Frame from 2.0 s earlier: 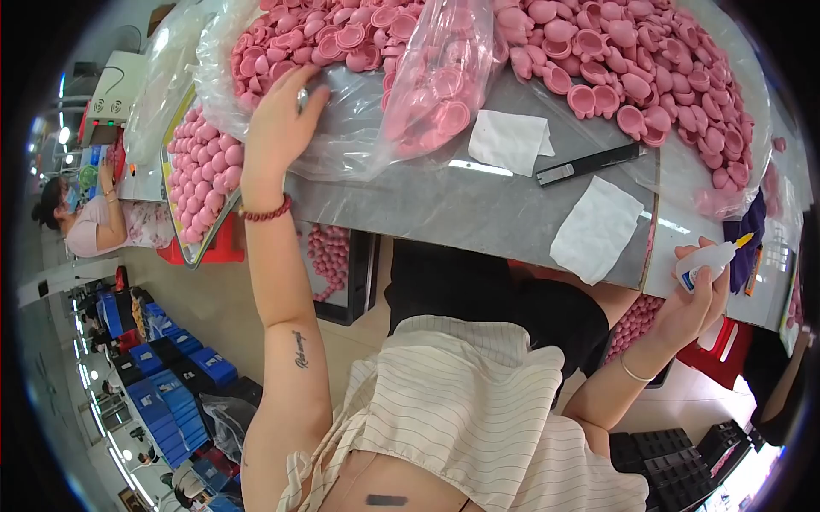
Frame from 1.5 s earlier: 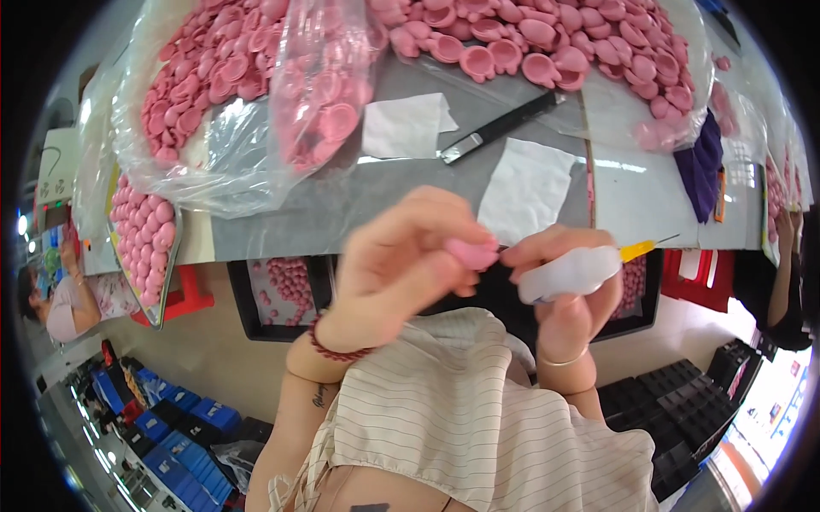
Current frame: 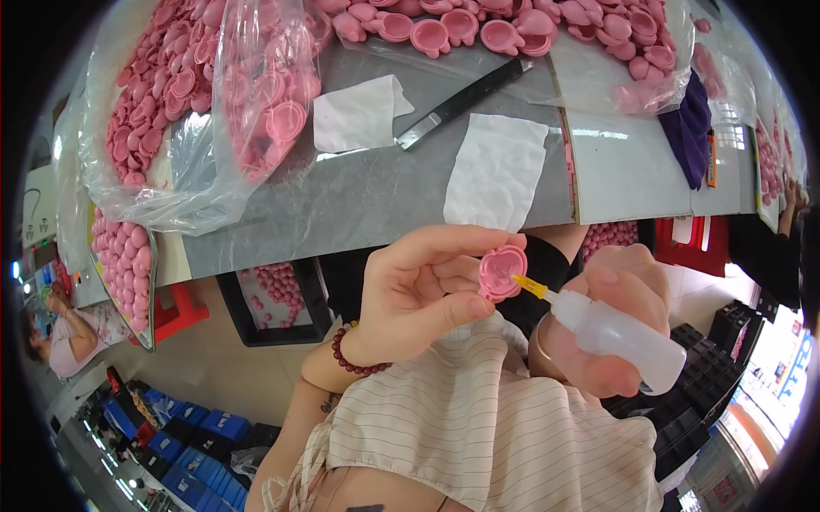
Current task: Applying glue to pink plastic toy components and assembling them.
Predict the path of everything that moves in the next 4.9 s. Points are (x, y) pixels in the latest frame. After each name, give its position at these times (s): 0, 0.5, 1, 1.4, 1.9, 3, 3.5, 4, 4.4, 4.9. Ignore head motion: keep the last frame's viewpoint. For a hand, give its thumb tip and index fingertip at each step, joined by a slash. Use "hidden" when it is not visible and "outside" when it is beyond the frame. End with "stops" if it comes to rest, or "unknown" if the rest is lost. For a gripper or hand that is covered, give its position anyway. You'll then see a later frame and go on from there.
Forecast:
glue bottle with yellow nozzle: (615, 338) (614, 327) (592, 337) (683, 162) stops
pink rimmed toy half-shell: (502, 271) (500, 271) (478, 253) (464, 257) (481, 285) (466, 268) (467, 267) (473, 277) (469, 279) (476, 263)
pink domed toy half-shell: (536, 42) (536, 42) (536, 42) (536, 42) (536, 42) (536, 42) (614, 179) (609, 178) (598, 167) (576, 234)
left hand: (486, 305)/(498, 235) (485, 306)/(497, 240) (469, 289)/(465, 223) (448, 293)/(454, 203) (465, 320)/(474, 232) (450, 311)/(459, 223) (450, 309)/(460, 219) (454, 322)/(468, 230) (452, 322)/(466, 232) (468, 303)/(467, 226)
right hand: (592, 420)/(601, 286) (601, 401)/(597, 275) (577, 406)/(584, 295) (679, 166)/(705, 158) (529, 85)/(503, 59) (629, 165)/(640, 135) (621, 192)/(621, 168) (626, 142)/(622, 142) (598, 176)/(609, 152) (567, 238)/(584, 197)

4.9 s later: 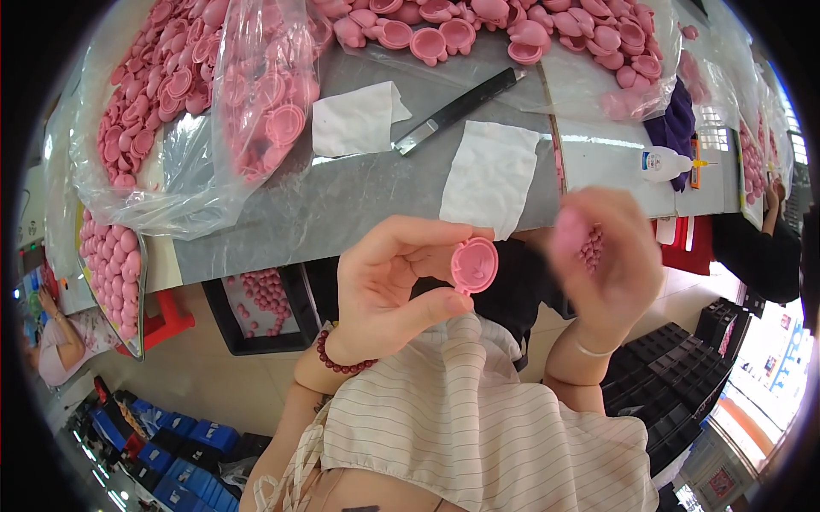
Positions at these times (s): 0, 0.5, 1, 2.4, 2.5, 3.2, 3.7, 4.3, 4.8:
glue bottle with yellow nozzle: (666, 164) (666, 164) (666, 164) (642, 195) (641, 194) (629, 191) (627, 195) (625, 191) (560, 289)
pink rimmed toy half-shell: (474, 264) (480, 265) (456, 250) (214, 245) (167, 239) hidden hidden hidden hidden
pink domed toy half-shell: (570, 234) (496, 263) (471, 250) (239, 238) (190, 228) hidden hidden hidden hidden
pink rimmed toy half-shell: hidden hidden hidden hidden hidden hidden hidden (147, 138) (472, 266)
left hand: (467, 303)/(465, 229) (479, 303)/(479, 238) (477, 286)/(471, 216) (241, 265)/(202, 236) (184, 242)/(154, 221) (108, 225)/(104, 207) (118, 235)/(101, 221) (154, 138)/(148, 124) (483, 284)/(497, 243)
right hand: (559, 239)/(576, 200) (499, 271)/(506, 243) (586, 249)/(599, 245) (651, 195)/(624, 164) (655, 197)/(627, 167) (641, 191)/(614, 165) (641, 190)/(613, 161) (633, 191)/(608, 163) (572, 305)/(530, 242)

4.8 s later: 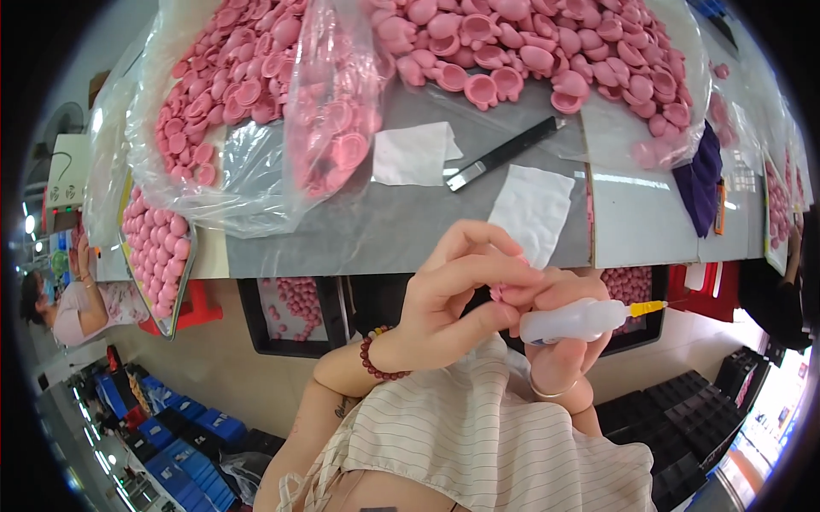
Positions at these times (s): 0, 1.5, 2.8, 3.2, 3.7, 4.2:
glue bottle with yellow nozzle: (577, 321) (606, 357) (688, 202) stops
pink rimmed toy half-shell: (505, 296) (520, 298) (494, 287) (486, 301) (486, 283) (508, 289)
pink domed toy half-shell: (569, 84) (569, 84) (569, 84) (569, 84) (522, 278) (523, 285)
left hand: (512, 312)/(528, 277) (503, 328)/(517, 265) (483, 324)/(486, 249) (469, 322)/(473, 256) (475, 316)/(475, 251) (501, 320)/(508, 260)
right hand: (586, 337)/(557, 280) (583, 411)/(590, 311) (679, 207)/(705, 203) (585, 114)/(578, 82) (518, 300)/(530, 251) (517, 302)/(536, 269)

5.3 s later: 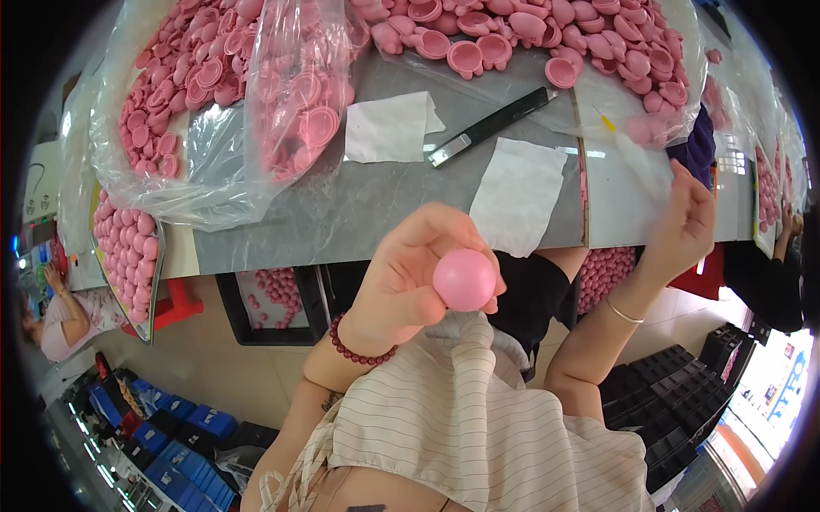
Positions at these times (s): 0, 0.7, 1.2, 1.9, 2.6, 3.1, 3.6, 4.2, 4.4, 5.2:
glue bottle with yellow nozzle: (644, 164) (638, 177) (675, 195) stops
clear plastic bag of pink shells: (228, 102) (228, 102) (228, 102) (218, 90) (224, 95) (208, 92) (216, 99) (226, 111) (241, 134) (241, 134)
pink rimmed toy half-shell: (457, 284) (407, 286) hidden hidden hidden hidden hidden hidden hidden hidden
pink domed toy half-shell: (468, 276) (415, 278) hidden hidden hidden hidden hidden hidden hidden hidden
left hand: (429, 313)/(469, 241) (395, 326)/(421, 243) (154, 229)/(142, 211) (85, 137)/(76, 150) (90, 129)/(57, 140) unknown
right hand: (683, 174)/(685, 168) (635, 178)/(648, 162) (685, 196)/(678, 177) (681, 198)/(672, 179) stops

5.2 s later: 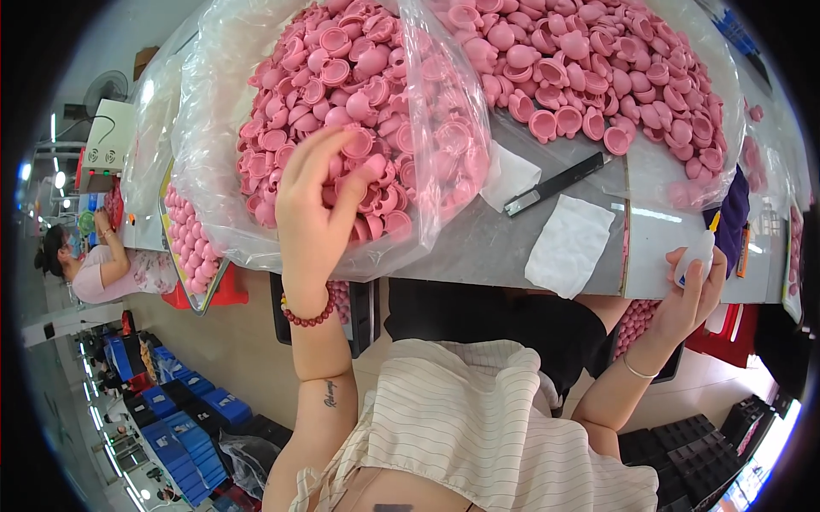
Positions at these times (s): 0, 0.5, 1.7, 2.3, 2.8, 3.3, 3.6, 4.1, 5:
glue bottle with yellow nozzle: (697, 257) (697, 258) (672, 327) (627, 372) (626, 376) (628, 368) (632, 362) (632, 361) (701, 243)
pink rimmed toy half-shell: hidden (316, 158) (554, 313) (557, 311) (557, 314) (558, 316) (557, 316) (554, 312) (526, 313)
left hand: (361, 167)/(354, 141) (326, 153)/(312, 135) (537, 322)/(563, 283) (544, 339)/(552, 284) (538, 336)/(558, 286) (544, 347)/(554, 290) (542, 345)/(554, 291) (541, 332)/(556, 289) (508, 341)/(527, 280)

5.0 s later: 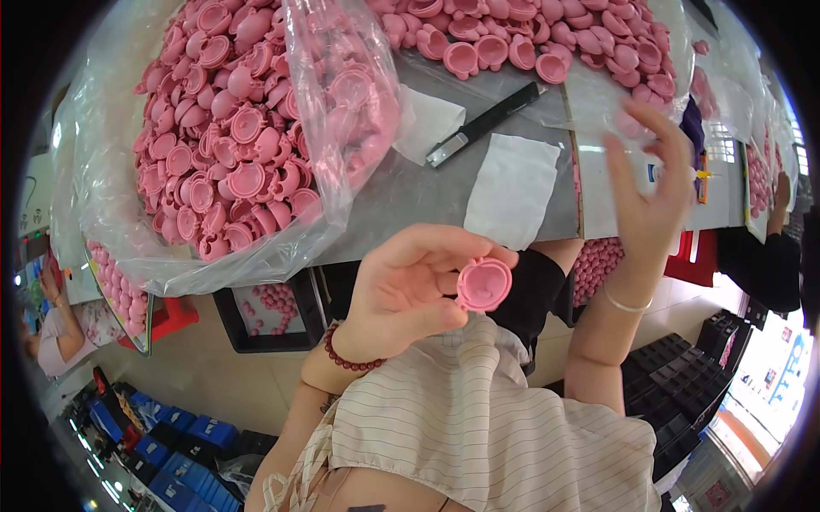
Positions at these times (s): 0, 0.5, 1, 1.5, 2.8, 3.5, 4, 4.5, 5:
glue bottle with yellow nozzle: (657, 173) (657, 173) (657, 173) (657, 173) (677, 177) (692, 194) (674, 181) (681, 188) (678, 189)
pink rimmed toy half-shell: (483, 284) (466, 269) (490, 266) (504, 264) (479, 242) (475, 267) (457, 296) (111, 290) hidden
pink domed toy half-shell: (552, 68) (603, 136) (607, 196) (583, 257) (498, 242) (485, 259) (467, 289) (115, 284) hidden
left hand: (467, 324)/(477, 243) (468, 307)/(453, 231) (489, 307)/(477, 222) (497, 298)/(496, 226) (503, 283)/(489, 212) (467, 305)/(484, 223) (458, 356)/(478, 264) (113, 290)/(102, 278) (108, 242)/(99, 230)
right hand: (620, 139)/(637, 111) (607, 139)/(605, 108) (613, 209)/(618, 187) (575, 269)/(594, 244) (680, 189)/(693, 190) (705, 209)/(690, 166) (692, 193)/(671, 155) stops

